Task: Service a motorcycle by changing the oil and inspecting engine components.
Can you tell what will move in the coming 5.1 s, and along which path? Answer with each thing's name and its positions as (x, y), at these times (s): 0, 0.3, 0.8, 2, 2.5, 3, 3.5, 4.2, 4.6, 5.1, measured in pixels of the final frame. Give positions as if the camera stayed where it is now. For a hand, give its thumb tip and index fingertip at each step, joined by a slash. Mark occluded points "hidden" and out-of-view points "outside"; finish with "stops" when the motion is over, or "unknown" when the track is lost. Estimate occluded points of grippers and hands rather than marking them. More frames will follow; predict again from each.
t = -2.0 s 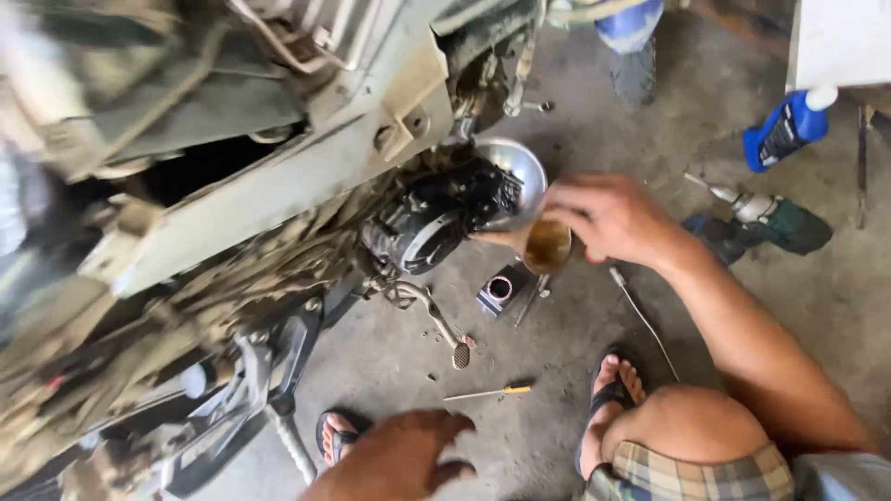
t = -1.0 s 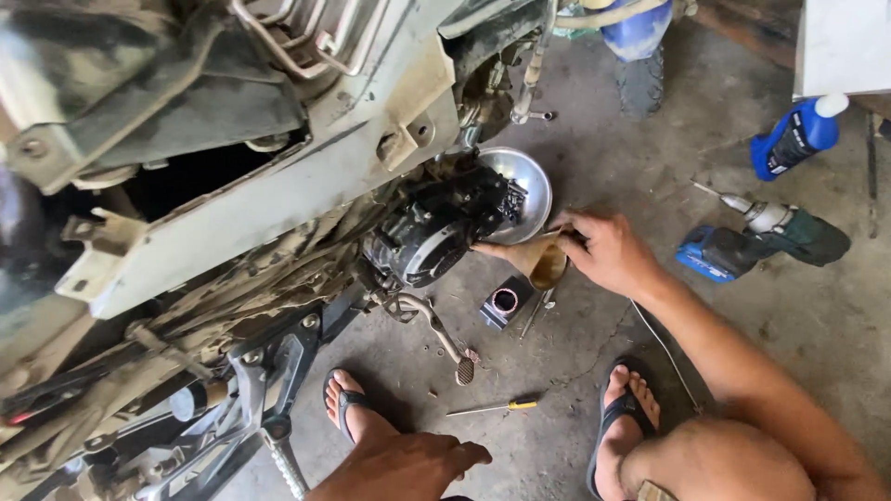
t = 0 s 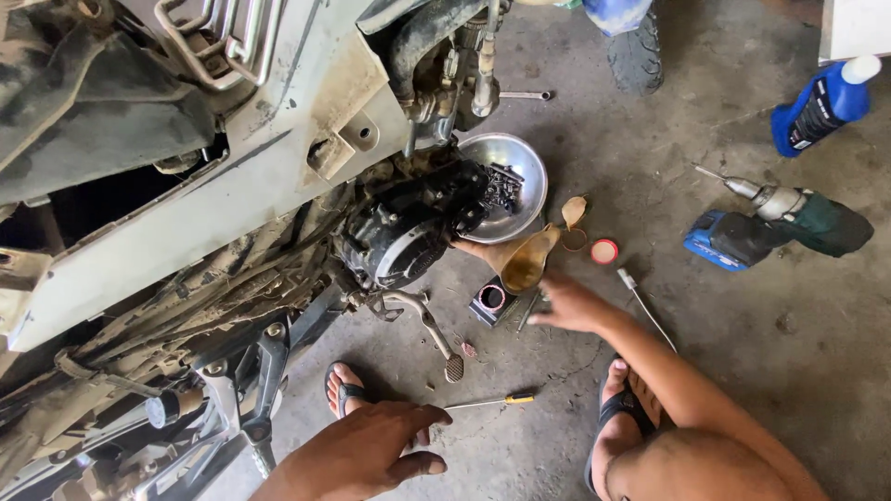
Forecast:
dark grey Motul oil bottle: (491, 301) (491, 301) (503, 311) (562, 342) (575, 351) (564, 342) (554, 355) (548, 369) stops
left hand: (438, 468)/(445, 426) (440, 458)/(445, 425) (488, 291)/(486, 251) (528, 243)/(525, 232) (519, 245)/(526, 233) (514, 246)/(522, 233) (511, 248)/(519, 234) (507, 247)/(520, 234) stops
right hand: (531, 317)/(527, 272) (509, 324)/(498, 286) (505, 333)/(507, 286) (607, 349)/(606, 250) (603, 340)/(582, 254) (599, 326)/(576, 245) (586, 333)/(571, 259) (580, 338)/(575, 275) stops

